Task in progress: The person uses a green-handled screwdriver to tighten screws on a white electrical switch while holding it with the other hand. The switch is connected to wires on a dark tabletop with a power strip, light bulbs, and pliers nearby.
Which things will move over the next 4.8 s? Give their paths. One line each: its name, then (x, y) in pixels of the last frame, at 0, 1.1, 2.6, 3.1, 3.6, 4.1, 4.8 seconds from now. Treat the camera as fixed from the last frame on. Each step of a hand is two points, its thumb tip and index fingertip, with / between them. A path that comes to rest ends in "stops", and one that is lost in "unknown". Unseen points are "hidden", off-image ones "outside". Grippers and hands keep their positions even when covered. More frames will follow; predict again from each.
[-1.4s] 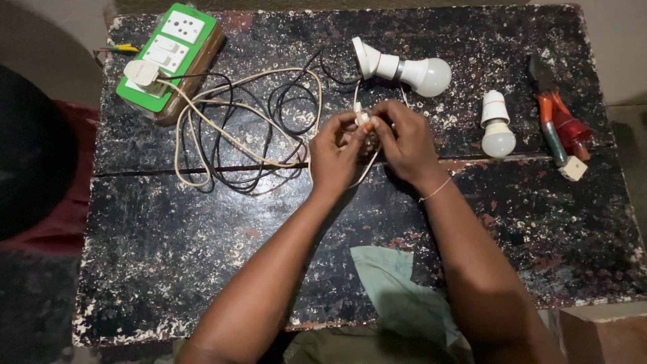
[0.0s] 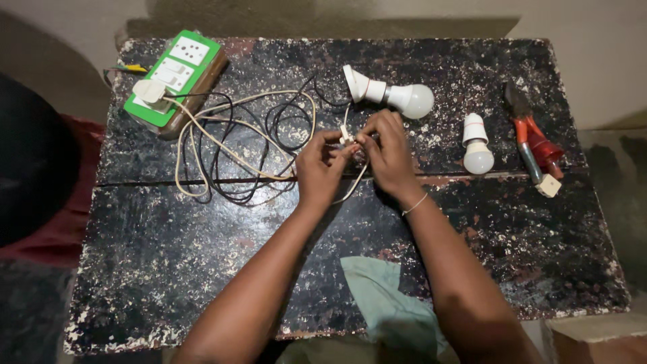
green-handled screwdriver: hidden hidden hidden hidden (390, 140) (388, 144) (416, 133)
left hand: (353, 149)/(342, 139) (344, 139)/(342, 136) (352, 144)/(343, 131) (343, 137)/(353, 133) (347, 141)/(353, 140) (350, 144)/(346, 132) (355, 142)/(354, 124)
right hand: (358, 134)/(367, 133) (363, 137)/(362, 132) (363, 130)/(368, 133) (376, 126)/(383, 131) (382, 138)/(392, 137) (388, 152)/(392, 139) (416, 137)/(424, 127)

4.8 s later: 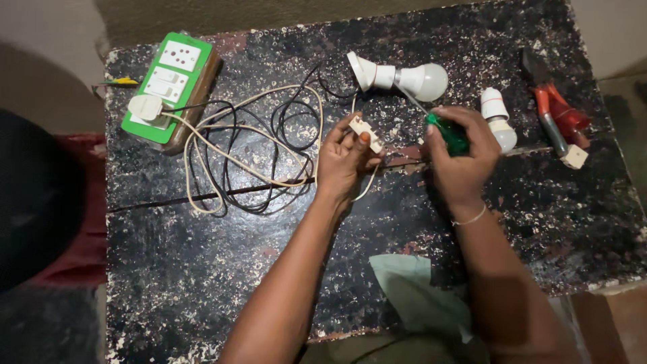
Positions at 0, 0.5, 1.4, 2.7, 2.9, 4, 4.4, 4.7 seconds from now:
green-handled screwdriver: (433, 120) (444, 142) (426, 158) (468, 134) (409, 143) (391, 152) (390, 153) (396, 150)
left hand: (367, 136)/(360, 115) (373, 141)/(359, 127) (373, 142)/(360, 126) (366, 137)/(351, 108) (366, 136)/(348, 105) (373, 142)/(361, 107) (373, 147)/(365, 109) (376, 153)/(375, 123)
right hand: (433, 124)/(441, 114) (446, 145)/(478, 134) (424, 160)/(458, 154) (457, 126)/(463, 114) (397, 130)/(395, 125) (395, 148)/(384, 131) (393, 153)/(384, 131) (393, 151)/(386, 136)

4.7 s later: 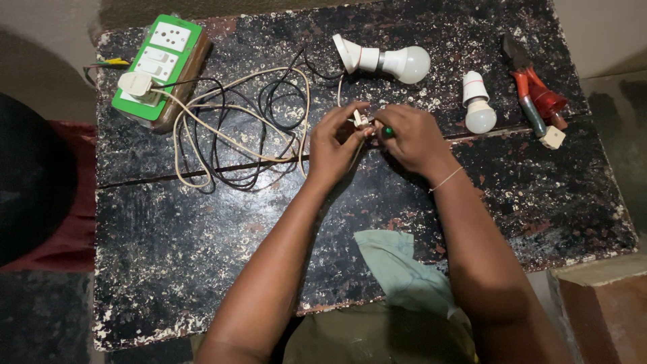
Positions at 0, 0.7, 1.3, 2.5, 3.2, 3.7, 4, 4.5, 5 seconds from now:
white electrical switch: (360, 119) (347, 113) (349, 111) (353, 112) (357, 117) (339, 113) (340, 113) (339, 114) (337, 106)
green-handled screwdriver: (387, 130) (391, 110) (371, 125) (371, 125) (371, 125) (371, 125) (366, 122) (410, 93) (413, 98)
left hand: (367, 133)/(366, 102) (354, 118)/(337, 88) (353, 114)/(342, 88) (359, 122)/(350, 89) (364, 129)/(359, 97) (350, 116)/(335, 102) (347, 111)/(340, 95) (349, 112)/(345, 106) (326, 105)/(341, 99)
right hand: (384, 132)/(377, 116) (381, 112)/(391, 81) (374, 110)/(371, 102) (373, 110)/(374, 106) (374, 112)/(378, 110) (372, 116)/(377, 103) (367, 134)/(368, 112) (408, 94)/(424, 64) (425, 96)/(449, 69)

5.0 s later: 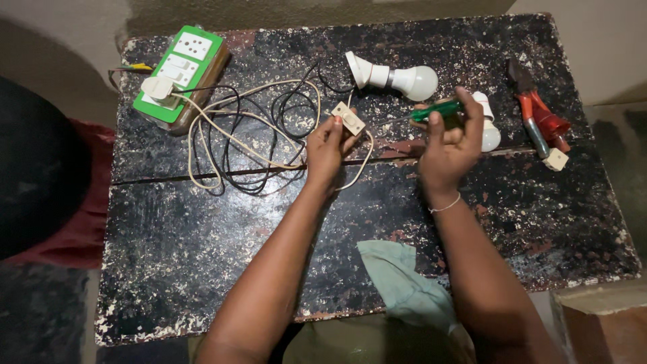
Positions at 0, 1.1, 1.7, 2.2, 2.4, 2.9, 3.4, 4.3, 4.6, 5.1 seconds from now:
green-handled screwdriver: (423, 113) (399, 123) (395, 126) (392, 128) (392, 126) (391, 127) (391, 127) (390, 129) (391, 129) (397, 127)
right hand: (434, 112)/(458, 88) (407, 124)/(416, 106) (411, 127)/(410, 118) (411, 130)/(410, 120) (412, 130)/(408, 120) (413, 132)/(408, 121) (413, 134)/(405, 121) (391, 132)/(405, 108) (390, 129)/(404, 111) (399, 124)/(415, 106)

